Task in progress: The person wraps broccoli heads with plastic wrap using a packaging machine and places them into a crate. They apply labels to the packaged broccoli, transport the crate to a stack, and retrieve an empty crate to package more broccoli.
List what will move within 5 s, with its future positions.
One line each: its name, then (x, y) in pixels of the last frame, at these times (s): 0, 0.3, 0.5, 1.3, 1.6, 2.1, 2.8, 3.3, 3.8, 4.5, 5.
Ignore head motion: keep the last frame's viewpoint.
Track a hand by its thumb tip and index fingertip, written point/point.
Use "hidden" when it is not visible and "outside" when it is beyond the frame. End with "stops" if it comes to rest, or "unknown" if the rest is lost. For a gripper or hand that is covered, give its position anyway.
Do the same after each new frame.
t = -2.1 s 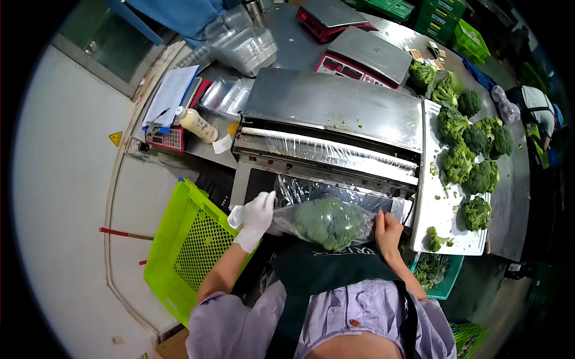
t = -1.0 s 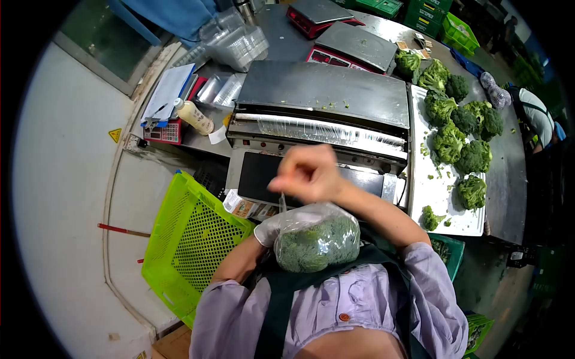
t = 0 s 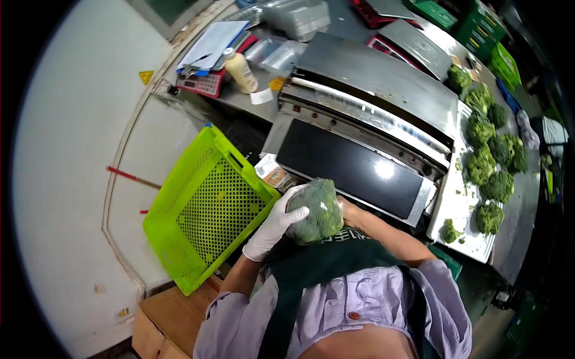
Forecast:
plastic-wrapped broccoli head: (314, 212) (268, 202) (234, 190) (213, 167) stops
left hand: (309, 209)/(310, 188) (241, 192)/(262, 186) (206, 187)/(220, 179) (207, 154)/(205, 159) (181, 167)/(185, 166) (207, 161)/(192, 162) (197, 155)/(194, 153) (287, 115)/(286, 105) (331, 125)/(328, 116) (354, 141)/(348, 131) (374, 121)/(372, 111)
right hand: (318, 200)/(311, 203) (332, 207)/(326, 209) (329, 206)/(324, 209) (325, 210)/(321, 213) (326, 213)/(323, 216) (321, 210)/(318, 213) (347, 227)/(346, 222) (486, 222)/(486, 219) (523, 184)/(528, 184) (519, 165)/(529, 158) (533, 173)/(530, 170)

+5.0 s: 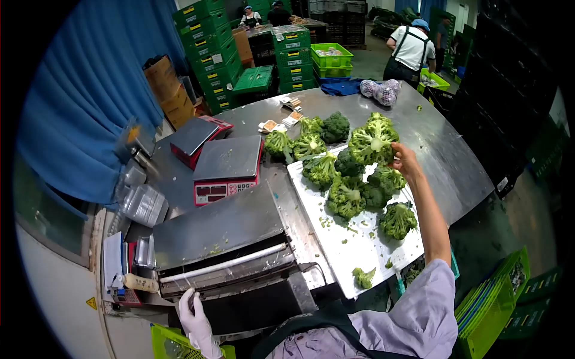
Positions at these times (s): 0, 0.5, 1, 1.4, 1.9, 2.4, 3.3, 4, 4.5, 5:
large broccoli head: (373, 142) (263, 158) (232, 160) (230, 162) (231, 161) (226, 168) (207, 221) stops
small broccoli floret: (363, 277) (363, 277) (363, 277) (363, 277) (363, 277) (363, 277) (363, 277) (331, 249) (218, 229) (210, 237)
left hand: (196, 298)/(192, 291) (217, 313)/(219, 313) (229, 312)/(227, 311) (227, 312)/(226, 311) (229, 312)/(227, 312) (228, 311)/(227, 311) (230, 311)/(231, 310) (228, 311)/(228, 308) (193, 234)/(181, 215) (197, 233)/(189, 222)
right hand: (393, 144)/(389, 144) (277, 150)/(281, 148) (242, 154)/(253, 157) (243, 156)/(250, 146) (231, 160)/(233, 146) (226, 162)/(225, 154) (358, 251)/(367, 248) (329, 258)/(338, 230) (218, 232)/(215, 218) (207, 233)/(209, 223)

